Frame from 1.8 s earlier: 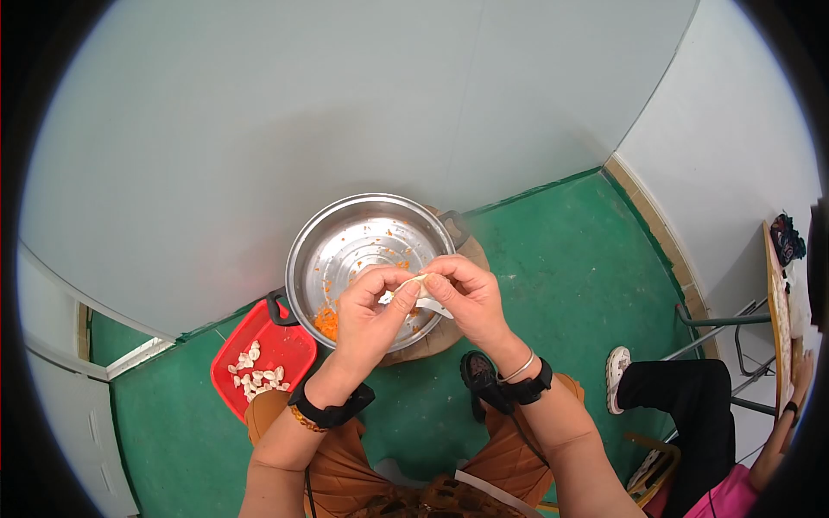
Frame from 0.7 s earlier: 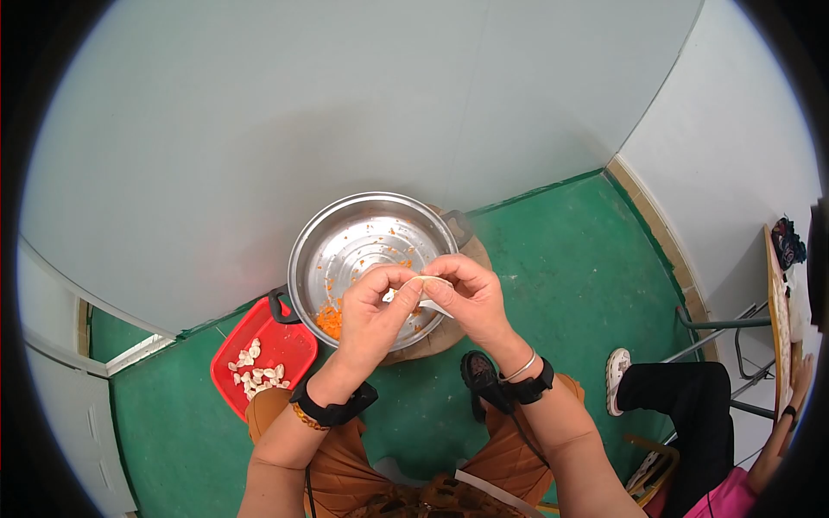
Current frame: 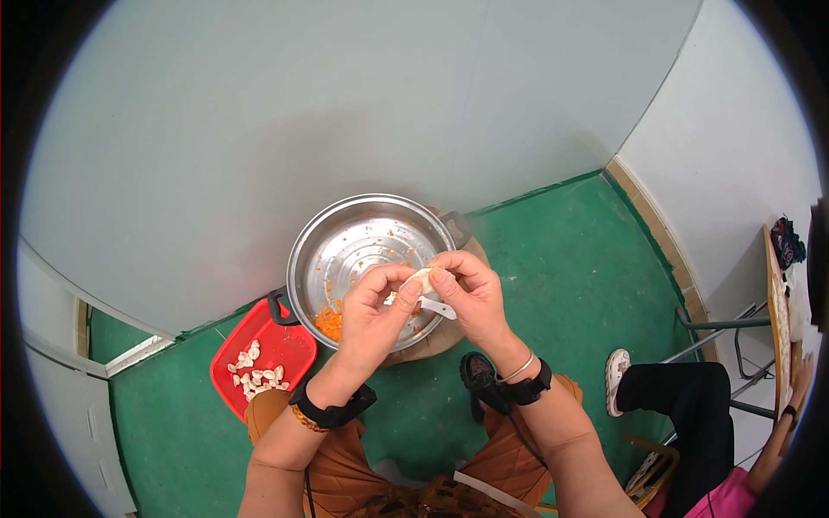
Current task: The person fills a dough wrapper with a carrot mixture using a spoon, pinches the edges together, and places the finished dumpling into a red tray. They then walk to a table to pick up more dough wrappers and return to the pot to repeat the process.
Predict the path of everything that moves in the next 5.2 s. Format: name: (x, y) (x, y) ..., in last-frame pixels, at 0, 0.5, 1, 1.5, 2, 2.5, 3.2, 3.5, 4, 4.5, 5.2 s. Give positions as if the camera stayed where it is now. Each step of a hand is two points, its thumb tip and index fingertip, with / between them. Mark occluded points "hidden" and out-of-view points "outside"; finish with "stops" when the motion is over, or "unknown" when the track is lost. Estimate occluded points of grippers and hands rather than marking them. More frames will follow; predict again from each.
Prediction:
white dough dumpling: (421, 280) (412, 271) (402, 265) (401, 268) (399, 271) (398, 278) (398, 287) (398, 289) (401, 286) (402, 286) (397, 294)
left hand: (414, 285)/(417, 274) (391, 271)/(395, 260) (397, 272)/(398, 251) (397, 275)/(400, 255) (399, 278)/(400, 256) (404, 283)/(406, 266) (411, 292)/(412, 281) (410, 294)/(406, 272) (407, 288)/(409, 280) (407, 291)/(409, 280) (408, 295)/(408, 288)
right hand: (437, 276)/(434, 269) (432, 277)/(425, 260) (441, 266)/(432, 252) (436, 273)/(431, 264) (432, 283)/(429, 269) (433, 285)/(431, 277) (428, 291)/(421, 277) (426, 293)/(420, 277) (426, 287)/(426, 278) (430, 284)/(430, 279) (423, 298)/(416, 283)

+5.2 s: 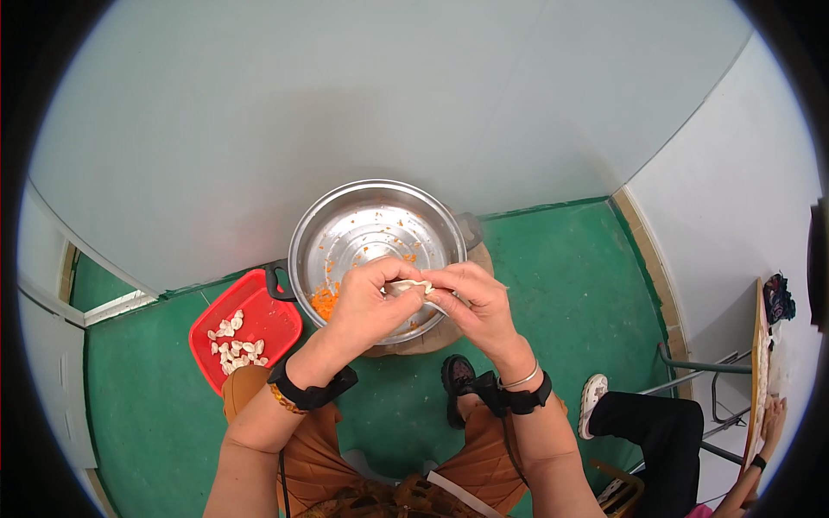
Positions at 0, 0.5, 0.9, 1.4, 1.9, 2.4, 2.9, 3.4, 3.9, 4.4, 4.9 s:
white dough dumpling: (409, 286) (415, 282) (423, 283) (422, 284) (420, 285) (427, 281) (426, 285) stops
left hand: (421, 288)/(421, 281) (421, 285)/(422, 277) (421, 281)/(425, 277) (422, 287)/(422, 278) (423, 292)/(420, 248) (421, 281)/(421, 269) (417, 285)/(421, 276) (417, 287)/(421, 277) (427, 291)/(429, 268) (419, 283)/(420, 275) (414, 283)/(415, 278)
right hand: (435, 294)/(431, 277) (441, 285)/(440, 277) (443, 283)/(446, 277) (438, 291)/(435, 273) (442, 287)/(439, 277) (446, 279)/(448, 271) (439, 286)/(436, 270) (436, 288)/(433, 275) (440, 285)/(440, 278) (445, 282)/(445, 276) (439, 288)/(436, 276)

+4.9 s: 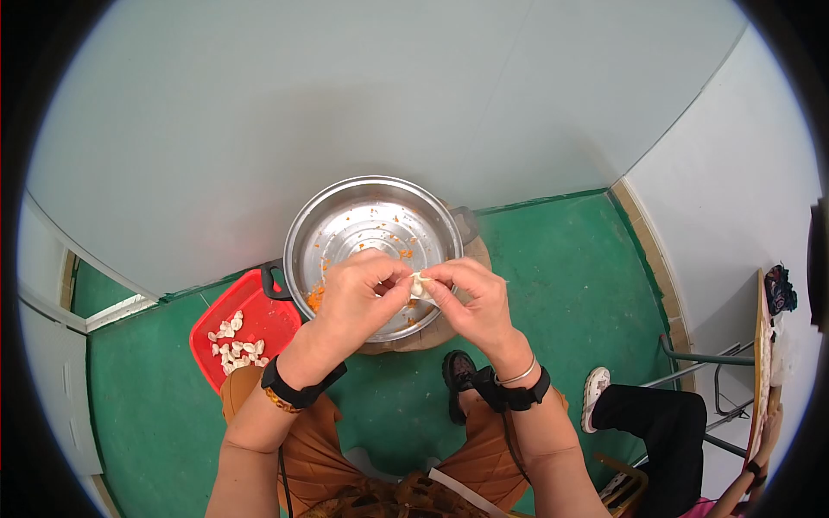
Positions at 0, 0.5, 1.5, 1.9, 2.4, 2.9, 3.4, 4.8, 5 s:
white dough dumpling: (418, 284) (418, 287) (417, 292) (426, 286) (434, 261) (431, 258) (428, 258) stops
left hand: (407, 279)/(408, 274) (408, 285)/(416, 272) (410, 289)/(418, 264) (415, 293)/(432, 264) (425, 275)/(431, 252) (414, 257)/(417, 249) (409, 256)/(414, 252) (420, 247)/(429, 236) (426, 255)/(432, 238)
right hand: (433, 283)/(430, 272) (433, 286)/(427, 266) (426, 292)/(425, 279) (436, 281)/(435, 255) (444, 269)/(447, 245) (430, 281)/(436, 242) (424, 279)/(429, 242) (427, 269)/(435, 238) (428, 271)/(436, 238)

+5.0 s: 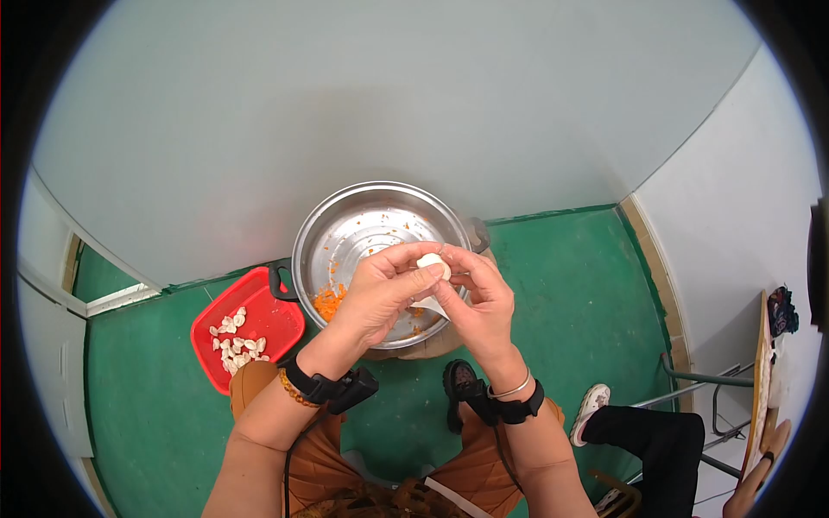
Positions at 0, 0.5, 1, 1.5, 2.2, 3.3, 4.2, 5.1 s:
white dough dumpling: (434, 267) (435, 262) (435, 265) (426, 257) (418, 249) (416, 250) (423, 263) (474, 292)
left hand: (437, 267)/(443, 249) (419, 247)/(436, 243) (419, 253)/(434, 245) (416, 248)/(428, 238) (405, 238)/(420, 232) (397, 235)/(415, 229) (405, 243)/(426, 246) (468, 278)/(484, 274)
right hand: (437, 282)/(447, 250) (439, 283)/(450, 252) (438, 284)/(448, 254) (481, 260)/(474, 243) (478, 260)/(472, 245) (481, 261)/(473, 248) (496, 253)/(478, 246) (589, 332)/(583, 333)

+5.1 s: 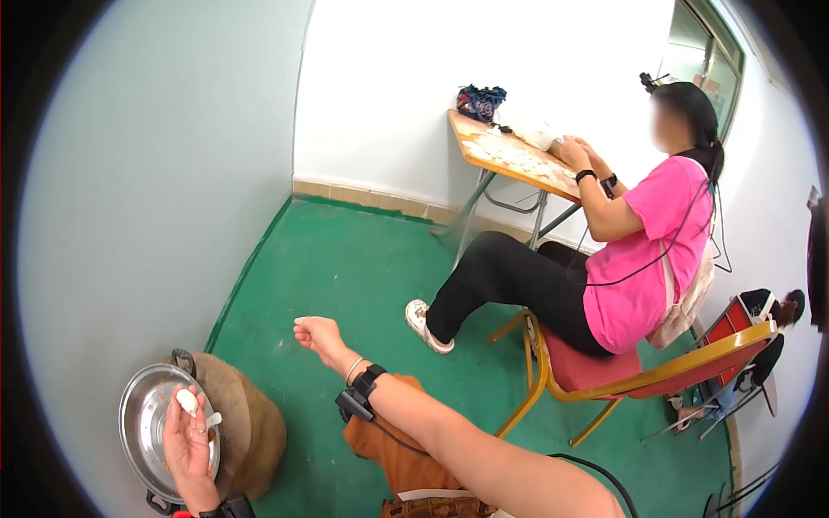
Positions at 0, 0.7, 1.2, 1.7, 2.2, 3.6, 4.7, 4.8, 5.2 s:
white dough dumpling: (187, 400) (167, 392) (172, 396) (172, 395) (175, 393) (155, 410) outside hidden hidden
left hand: (173, 398)/(181, 385) (156, 395)/(161, 379) (162, 396)/(165, 383) (162, 396)/(166, 383) (165, 395)/(168, 381) (143, 410)/(146, 399) outside outside outside
right hand: (298, 319)/(297, 324) (290, 311)/(288, 314) (285, 309)/(284, 313) (274, 311)/(274, 315) (276, 308)/(275, 315) (247, 317)/(247, 319) (238, 330)/(238, 331) stops

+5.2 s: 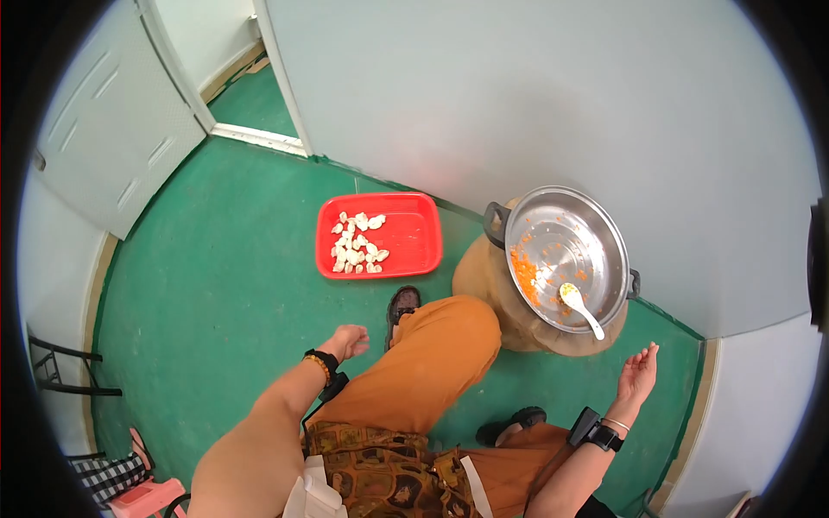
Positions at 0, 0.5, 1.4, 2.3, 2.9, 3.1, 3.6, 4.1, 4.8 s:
left hand: (362, 329)/(364, 331) (370, 261)/(373, 257) (472, 318)/(476, 312) (426, 231)/(439, 226) (436, 297)/(419, 308) (458, 284)/(441, 297) (497, 339)/(473, 331) (164, 465)/(166, 456) (141, 499)/(153, 502)
right hand: (657, 348)/(651, 343) (658, 355)/(657, 350) (654, 336)/(658, 330) (717, 397)/(716, 396) (665, 363)/(661, 356) (672, 352)/(660, 347) (683, 355)/(673, 361) (363, 190)/(372, 184) (99, 214)/(106, 211)

